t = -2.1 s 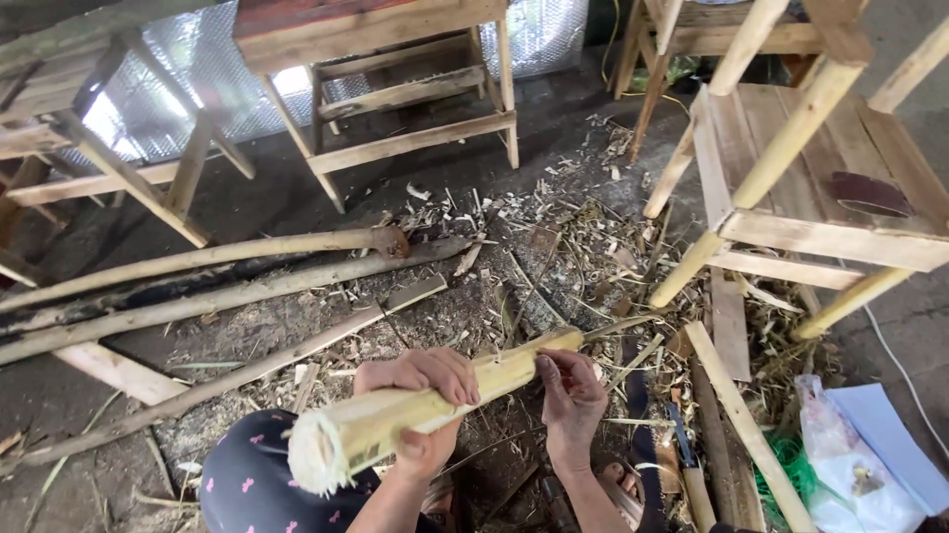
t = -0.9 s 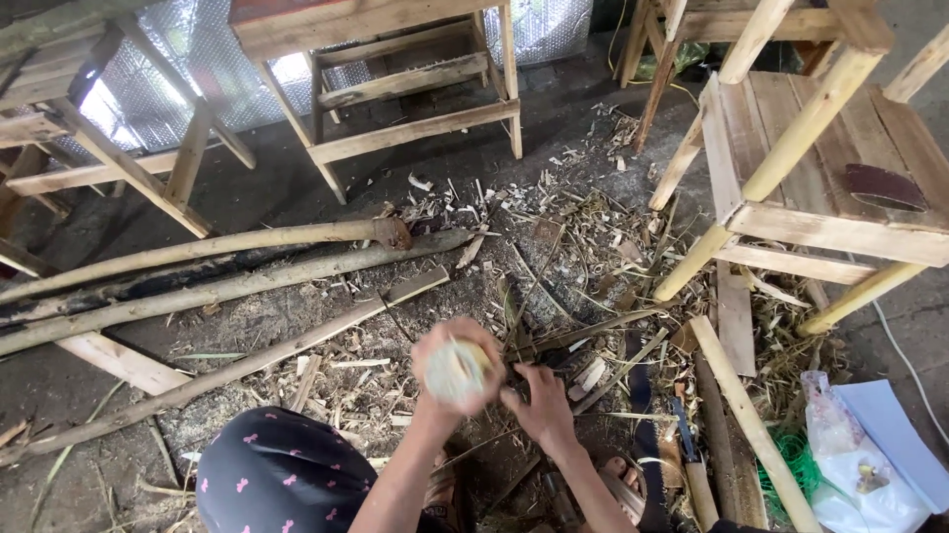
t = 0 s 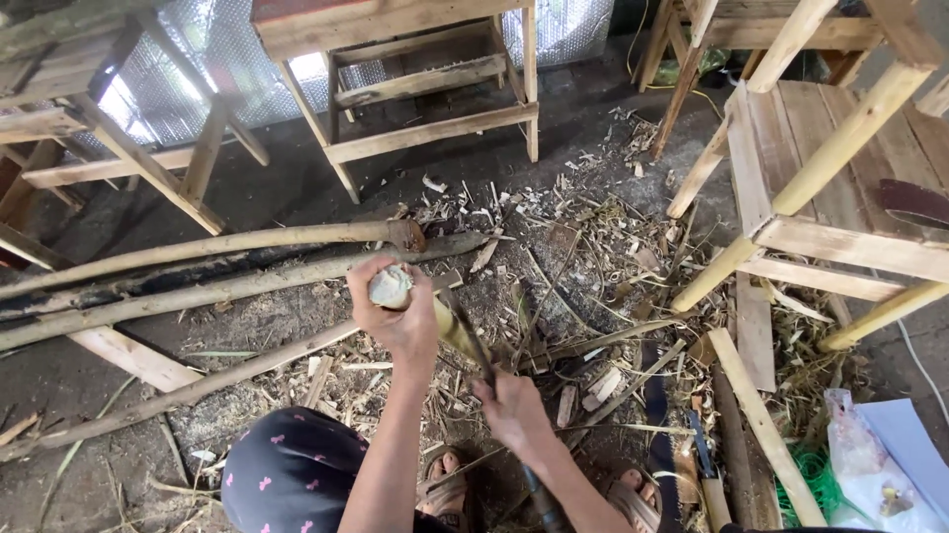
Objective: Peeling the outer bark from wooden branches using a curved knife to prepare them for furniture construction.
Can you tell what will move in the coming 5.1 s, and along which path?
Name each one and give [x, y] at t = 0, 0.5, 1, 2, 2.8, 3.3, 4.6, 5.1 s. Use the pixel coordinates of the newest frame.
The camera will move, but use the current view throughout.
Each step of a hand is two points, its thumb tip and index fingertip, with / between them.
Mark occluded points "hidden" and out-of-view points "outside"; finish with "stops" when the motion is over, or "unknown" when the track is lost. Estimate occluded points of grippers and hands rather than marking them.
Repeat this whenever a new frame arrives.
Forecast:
pale peeled wooden branch: [433, 314] [439, 308] [437, 308] [423, 324] [414, 322] [421, 323] [374, 331] [410, 337]
dark curved knife: [497, 392] [495, 380] [491, 373] [511, 415] [496, 406] [504, 418] [538, 434] [542, 470]
left hand: [421, 271]/[392, 259] [423, 251]/[393, 248] [429, 260]/[395, 257] [430, 293]/[403, 284] [426, 295]/[408, 290] [451, 308]/[433, 305] [434, 311]/[409, 310] [475, 321]/[455, 320]
right hand: [478, 382]/[481, 392] [477, 380]/[480, 393] [479, 373]/[483, 373] [474, 380]/[492, 404] [475, 387]/[485, 402] [482, 389]/[493, 412] [511, 405]/[529, 401] [507, 360]/[506, 370]

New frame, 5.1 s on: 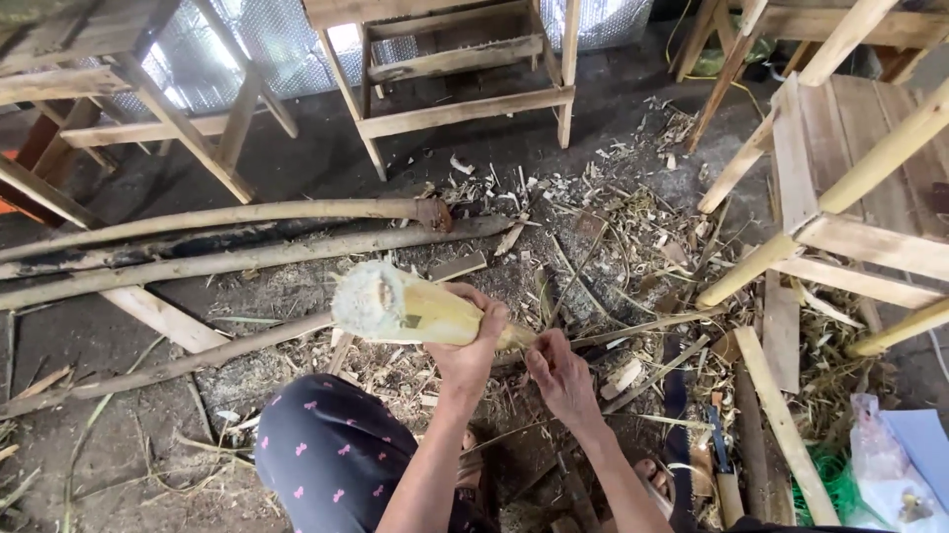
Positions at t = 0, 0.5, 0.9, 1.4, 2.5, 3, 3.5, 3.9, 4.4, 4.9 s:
pale peeled wooden branch: [437, 317] [448, 322] [460, 289] [468, 252] [410, 277] [566, 315] [475, 318] [445, 301] [423, 281] [407, 285]
dark curved knife: [560, 459] [560, 459] [560, 459] [560, 459] [560, 459] [560, 459] [560, 459] [551, 407] [491, 360] [489, 361]
left hand: [506, 304]/[486, 302] [527, 326]/[494, 301] [563, 334]/[529, 302] [553, 332]/[538, 313] [478, 288]/[434, 257] [572, 349]/[541, 314] [446, 302]/[461, 284] [448, 266]/[400, 252] [417, 240]/[376, 234] [392, 239]/[338, 241]
right hand: [531, 346]/[528, 356] [537, 356]/[532, 362] [556, 361]/[544, 363] [546, 377]/[540, 388] [577, 367]/[584, 346] [546, 376]/[550, 362] [532, 413]/[558, 374] [531, 389]/[531, 407] [471, 344]/[485, 375] [464, 361]/[479, 384]

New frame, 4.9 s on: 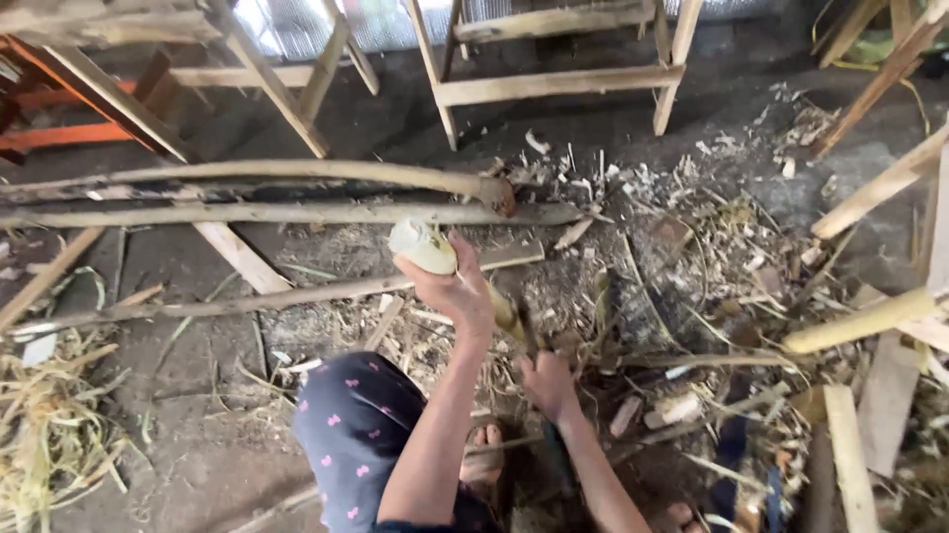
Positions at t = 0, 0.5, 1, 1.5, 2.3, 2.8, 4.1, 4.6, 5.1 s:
pale peeled wooden branch: [467, 284] [475, 293] [481, 300] [481, 293] [497, 295] [490, 295] [491, 301] [497, 230] [538, 182]
dark curved knife: [541, 385] [549, 386] [553, 377] [553, 367] [549, 382] [553, 392] [571, 391] [591, 476] [591, 476]
left hand: [459, 234]/[404, 230] [469, 239]/[422, 232] [474, 237]/[430, 234] [469, 232]/[430, 233] [484, 231]/[437, 235] [484, 238]/[431, 241] [494, 252]/[453, 245] [547, 229]/[529, 199] [575, 199]/[538, 136]
right hand: [515, 363]/[527, 388] [536, 374]/[538, 388] [538, 353]/[545, 402] [533, 351]/[544, 395] [525, 369]/[534, 388] [533, 367]/[539, 385] [550, 352]/[556, 384] [572, 400]/[599, 370] [614, 341]/[602, 353]

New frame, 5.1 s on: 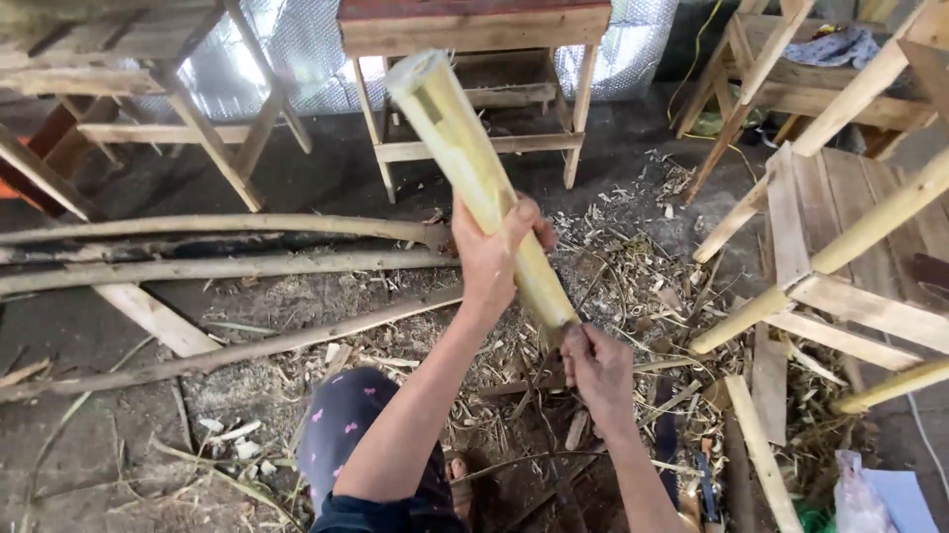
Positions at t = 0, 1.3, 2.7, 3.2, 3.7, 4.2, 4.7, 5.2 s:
pale peeled wooden branch: [497, 207] [510, 245] [549, 270] [464, 276] [464, 353] [463, 354] [462, 361] [465, 363]
dark curved knife: [555, 459] [555, 459] [555, 459] [726, 372] [679, 393] [682, 396] [626, 394] [831, 417]
left hand: [534, 212]/[498, 168] [509, 285]/[520, 269] [552, 303]/[554, 278] [481, 305]/[471, 250] [504, 354]/[521, 320] [494, 359]/[508, 332] [497, 354]/[508, 333] [484, 370]/[506, 349]
right hand: [567, 337]/[558, 350] [547, 336]/[589, 283] [555, 437]/[587, 418] [693, 398]/[681, 374] [661, 412]/[655, 424] [671, 406]/[663, 409] [627, 423]/[619, 433] [792, 422]/[746, 378]

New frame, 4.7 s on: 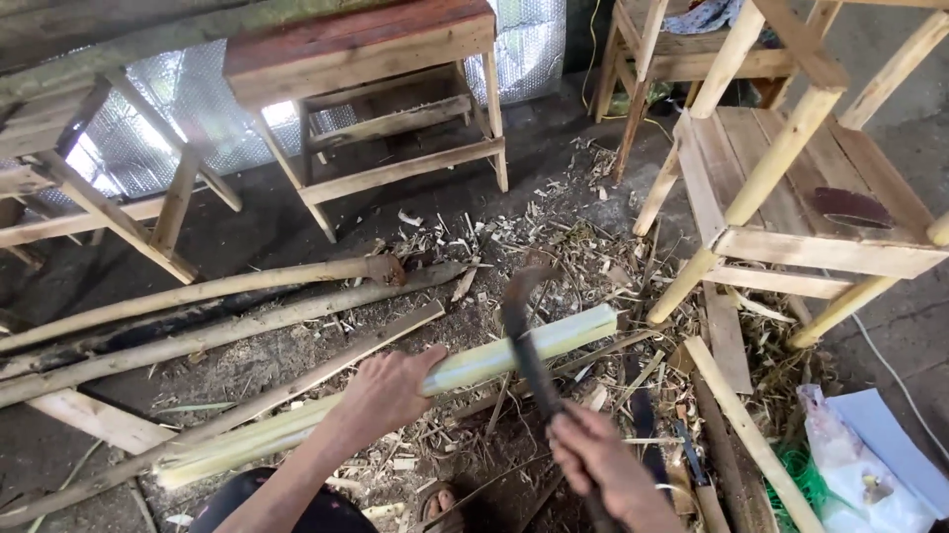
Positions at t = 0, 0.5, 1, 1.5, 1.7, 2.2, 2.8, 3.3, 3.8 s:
pale peeled wooden branch: [393, 392] [397, 394] [406, 391] [382, 398] [400, 380] [475, 371] [503, 381] [488, 380] [459, 386]
dark curved knife: [546, 392] [693, 380] [633, 381] [699, 407] [675, 384] [590, 369] [528, 405] [594, 381] [583, 379]
left hand: [427, 378]/[436, 354] [418, 397]/[437, 371] [437, 380]/[438, 373] [423, 372]/[430, 349] [454, 384]/[442, 348] [467, 414]/[499, 360] [487, 420]/[512, 379] [468, 419]/[486, 369] [460, 408]/[469, 353]
right hand: [565, 418]/[560, 429] [698, 385]/[658, 351] [629, 394]/[630, 340] [692, 375]/[707, 348] [672, 373]/[655, 350] [599, 388]/[579, 357] [533, 434]/[530, 436] [590, 401]/[587, 399] [573, 411]/[571, 402]

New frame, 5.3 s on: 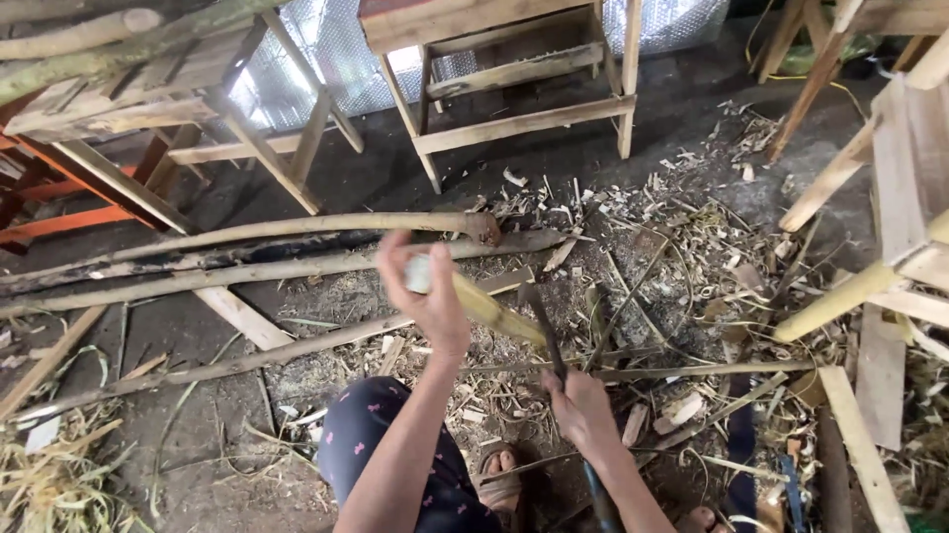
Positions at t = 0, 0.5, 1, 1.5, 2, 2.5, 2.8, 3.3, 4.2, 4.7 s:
pale peeled wooden branch: [477, 303] [457, 305] [457, 298] [458, 313] [453, 296] [452, 300] [447, 306] [450, 305] [474, 299] [492, 305]
dark curved knife: [566, 388] [526, 378] [506, 369] [505, 384] [494, 372] [496, 365] [500, 370] [476, 372] [582, 401] [549, 433]
left hand: [442, 247]/[406, 230] [414, 250]/[407, 255] [414, 256]/[414, 254] [398, 250]/[395, 250] [395, 252]/[396, 251] [386, 250]/[385, 253] [377, 256]/[377, 253] [379, 257]/[377, 256] [454, 263]/[436, 243] [491, 275]/[482, 257]
right hand: [547, 381]/[547, 392] [506, 362]/[513, 385] [488, 366]/[497, 380] [478, 368]/[492, 388] [483, 362]/[497, 373] [478, 362]/[485, 378] [479, 362]/[491, 377] [468, 375]/[477, 381] [568, 376]/[580, 375] [506, 337]/[529, 334]

